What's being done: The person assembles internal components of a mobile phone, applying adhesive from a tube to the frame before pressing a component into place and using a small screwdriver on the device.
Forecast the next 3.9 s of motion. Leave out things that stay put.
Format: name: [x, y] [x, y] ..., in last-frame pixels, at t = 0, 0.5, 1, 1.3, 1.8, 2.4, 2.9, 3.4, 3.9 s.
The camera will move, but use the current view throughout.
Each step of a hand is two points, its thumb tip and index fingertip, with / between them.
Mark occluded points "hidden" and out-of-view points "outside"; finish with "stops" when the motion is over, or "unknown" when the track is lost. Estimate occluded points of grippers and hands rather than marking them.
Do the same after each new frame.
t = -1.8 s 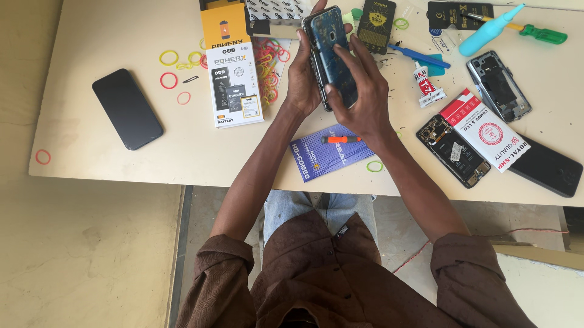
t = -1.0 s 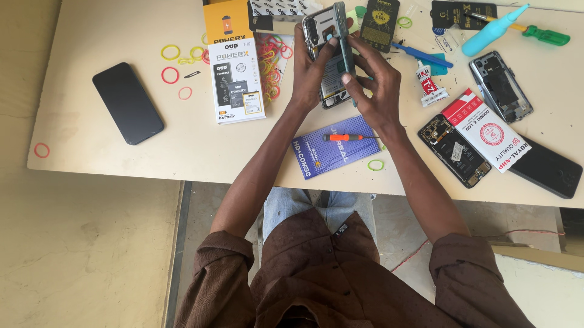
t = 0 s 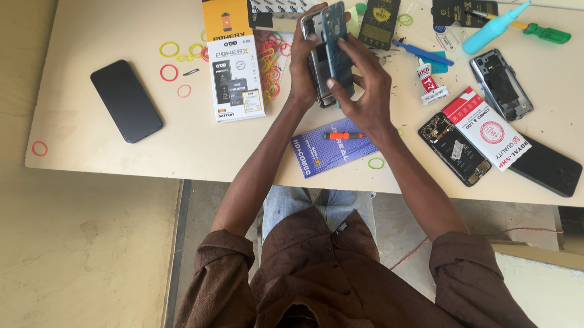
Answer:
smartphone body with exposed battery: [318, 58] [313, 60] [313, 59] [313, 58] [336, 62] [350, 65] [353, 68] [356, 67] [354, 62]
blue patterned phone back cover: [338, 51] [330, 54] [331, 53] [332, 52] [339, 62] [350, 65] [354, 68] [357, 67] [355, 62]
left hand: [313, 36]/[323, 8] [294, 25]/[323, 2] [296, 25]/[327, 3] [307, 22]/[327, 1] [316, 22]/[331, 13] [339, 25]/[352, 22] [349, 33]/[355, 18] [356, 47]/[352, 8] [349, 39]/[341, 2]
right hand: [328, 80]/[341, 38] [320, 85]/[327, 47] [319, 86]/[324, 50] [319, 85]/[324, 52] [340, 70]/[340, 59] [358, 48]/[377, 16] [361, 47]/[384, 17] [363, 45]/[386, 15] [366, 42]/[386, 14]

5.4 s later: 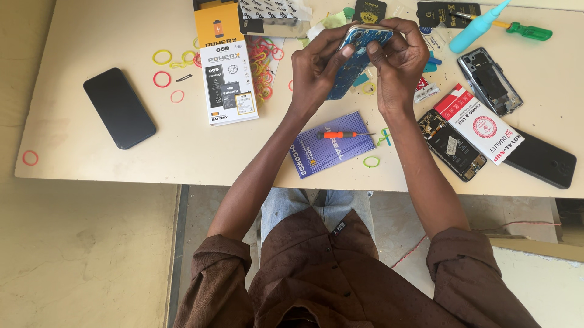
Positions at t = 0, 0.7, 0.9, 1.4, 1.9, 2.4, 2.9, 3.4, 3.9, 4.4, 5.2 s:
smartphone body with exposed battery: [354, 60] [345, 67] [347, 67] [348, 65] [349, 64] [349, 67] [348, 62] [322, 61] [326, 54] [321, 56] [321, 58]
blue patterned phone back cover: [354, 62] [347, 67] [348, 67] [349, 65] [351, 65] [349, 67] [351, 63] [334, 55] [347, 48] [339, 54] [340, 56]
left hand: [351, 49]/[352, 27] [339, 45]/[339, 26] [343, 48]/[341, 25] [350, 56]/[342, 21] [351, 57]/[343, 20] [353, 60]/[341, 18] [349, 48]/[348, 24] [313, 23]/[328, 17] [320, 34]/[317, 16] [322, 33]/[309, 14] [320, 35]/[309, 18]
right hand: [366, 45]/[382, 26] [353, 53]/[368, 21] [351, 50]/[368, 20] [352, 45]/[369, 18] [355, 47]/[369, 17] [354, 39]/[368, 17] [356, 39]/[370, 8] [320, 88]/[338, 40] [347, 69]/[347, 29] [341, 77]/[343, 32] [345, 78]/[345, 33]

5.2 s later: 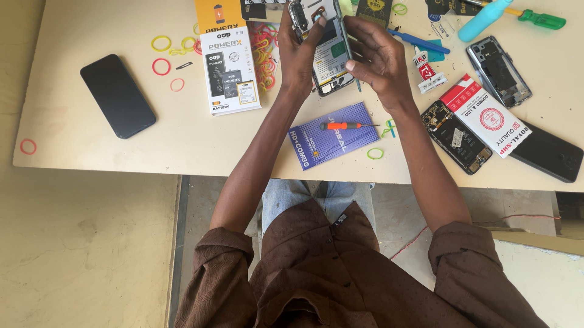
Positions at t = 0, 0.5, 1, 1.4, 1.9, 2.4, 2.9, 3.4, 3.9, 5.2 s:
smartphone body with exposed battery: [324, 47] [296, 33] [347, 45] [353, 41] [352, 45] [354, 51] [326, 31] [348, 23] [329, 40] [331, 48]
blue patterned phone back cover: [349, 44] [360, 46] [379, 74] stops
left hand: [323, 22]/[312, 4] [292, 24]/[264, 4] [351, 40]/outside [355, 45]/outside [356, 44]/[346, 1] [358, 48]/[344, 2] [296, 12]/[301, 5] [312, 15]/outside [310, 12]/[300, 2] [335, 29]/[331, 11]
right hand: [349, 68]/[351, 20] [355, 72]/[362, 39] [362, 26]/[366, 1] [367, 23]/[372, 21] [366, 27]/[367, 26] [369, 24]/[372, 33] [340, 79]/[358, 34] [358, 44]/[368, 33] [409, 53]/[410, 46] [389, 36]/[391, 32]

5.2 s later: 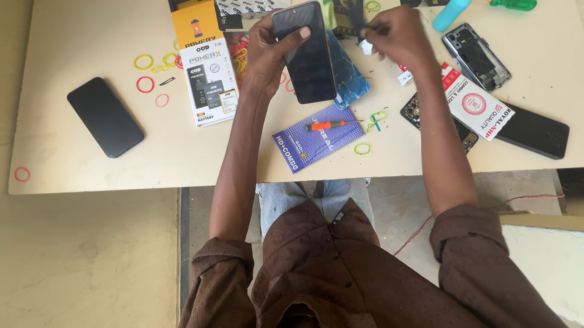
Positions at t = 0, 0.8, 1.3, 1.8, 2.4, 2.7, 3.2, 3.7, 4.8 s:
smartphone body with exposed battery: [306, 53] [309, 60] [305, 72] [310, 66] [311, 67] [312, 66] [312, 63] [314, 65] [321, 56]
dark grey utility knife: [357, 18] [386, 30] [386, 41] [389, 45] [382, 70] [368, 79] [387, 69] [367, 90] [385, 83]
left hand: [307, 34]/[301, 18] [320, 50]/[316, 30] [323, 56]/[320, 44] [322, 55]/[317, 39] [327, 60]/[320, 48] [327, 60]/[317, 50] [327, 64]/[320, 53] [328, 63]/[322, 51] [338, 64]/[332, 50]
right hand: [363, 34]/[364, 31] [348, 27]/[355, 18] [343, 41]/[351, 31] [347, 39]/[354, 31] [347, 49]/[354, 44] [348, 53]/[352, 47] [348, 55]/[353, 48] [347, 54]/[351, 49] [354, 57]/[362, 56]

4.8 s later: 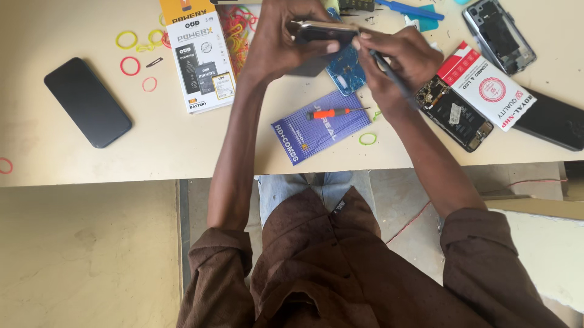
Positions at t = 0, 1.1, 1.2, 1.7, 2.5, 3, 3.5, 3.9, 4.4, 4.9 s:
smartphone body with exposed battery: [319, 42] [324, 43] [325, 46] [325, 47] [326, 50] [316, 49] [315, 50] [314, 52] stops
dark grey utility knife: [391, 73] [395, 75] [391, 78] [400, 76] [384, 94] [386, 69] [385, 73] [384, 77] [379, 81] [386, 61]
left hand: [338, 51]/[331, 35] [340, 51]/[334, 35] [339, 54]/[333, 38] [338, 59]/[331, 43] [341, 62]/[335, 49] [336, 51]/[337, 32] [335, 53]/[332, 36] [335, 60]/[333, 42] [336, 60]/[334, 40] [338, 61]/[334, 37]
right hand: [356, 43]/[365, 42] [359, 48]/[369, 46] [355, 48]/[366, 50] [355, 56]/[364, 55] [349, 58]/[353, 60] [353, 44]/[360, 33] [351, 45]/[361, 47] [348, 53]/[355, 54] [350, 48]/[356, 48] [344, 41]/[354, 37]

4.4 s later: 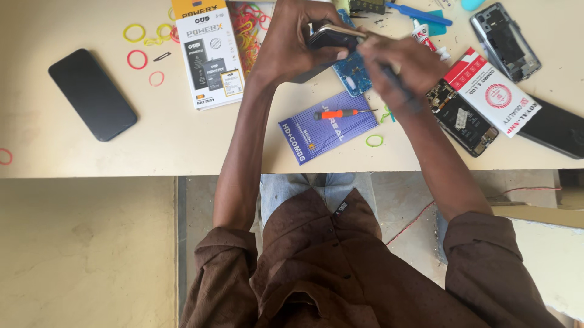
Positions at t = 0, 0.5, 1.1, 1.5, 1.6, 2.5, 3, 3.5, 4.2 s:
smartphone body with exposed battery: [327, 46] [324, 49] [332, 44] [334, 40] [334, 39] [339, 31] [336, 38] [289, 31] [316, 28]
dark grey utility knife: [392, 77] [400, 56] [415, 40] [411, 45] [412, 45] [402, 48] [415, 41] [357, 54] hidden
left hand: [349, 54]/[347, 33] [350, 56]/[348, 30] [335, 11]/outside [341, 20]/outside [341, 21]/outside [349, 18]/outside [339, 15]/outside [266, 18]/[256, 1] outside
right hand: [364, 42]/[371, 42] [358, 35]/[368, 31] [376, 11]/[388, 2] [369, 11]/[382, 5] [369, 12]/[382, 6] [367, 17]/[380, 7] [367, 25]/[378, 19] [357, 57]/[367, 31] [307, 73]/[343, 14]

